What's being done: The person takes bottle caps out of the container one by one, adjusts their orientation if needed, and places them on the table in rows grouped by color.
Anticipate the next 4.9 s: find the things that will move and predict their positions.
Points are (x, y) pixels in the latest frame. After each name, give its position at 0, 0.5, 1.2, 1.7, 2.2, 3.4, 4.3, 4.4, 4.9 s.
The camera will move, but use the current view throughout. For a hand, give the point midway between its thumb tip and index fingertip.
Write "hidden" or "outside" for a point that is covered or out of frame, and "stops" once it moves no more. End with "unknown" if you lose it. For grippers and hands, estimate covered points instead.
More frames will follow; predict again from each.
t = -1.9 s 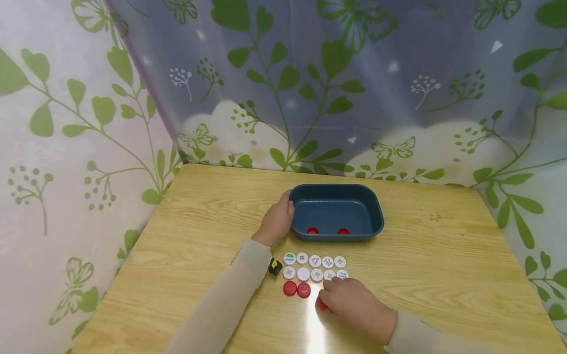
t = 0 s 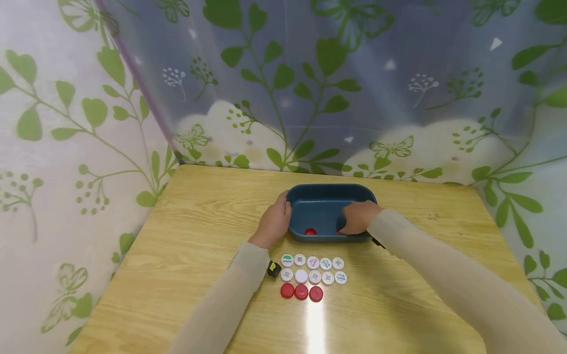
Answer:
red bottle cap: hidden (340, 221) (336, 210) hidden hidden (341, 222) (333, 300) (331, 297) (327, 290)
right hand: (338, 226) (337, 224) (331, 212) (337, 213) (353, 233) (339, 224) (331, 296) (329, 295) (323, 298)

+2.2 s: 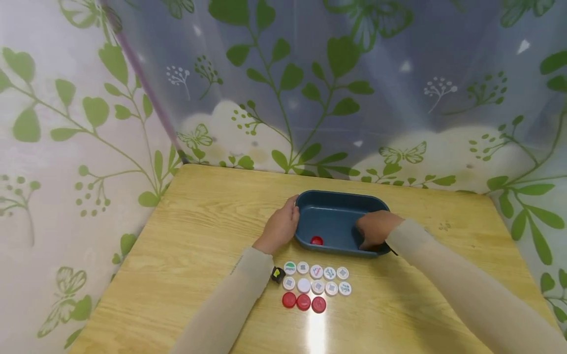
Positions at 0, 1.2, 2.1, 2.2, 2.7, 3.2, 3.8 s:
red bottle cap: hidden (348, 228) (337, 310) (335, 307) (331, 300) stops
right hand: (359, 240) (345, 231) (336, 307) (334, 306) (327, 310) (324, 319) (328, 228)

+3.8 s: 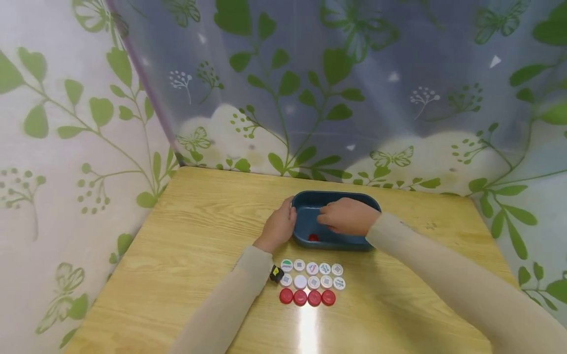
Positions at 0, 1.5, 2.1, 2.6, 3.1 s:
red bottle cap: (314, 238) hidden (325, 231) (351, 307) hidden
right hand: (323, 227) (301, 233) (322, 237) (346, 301) unknown

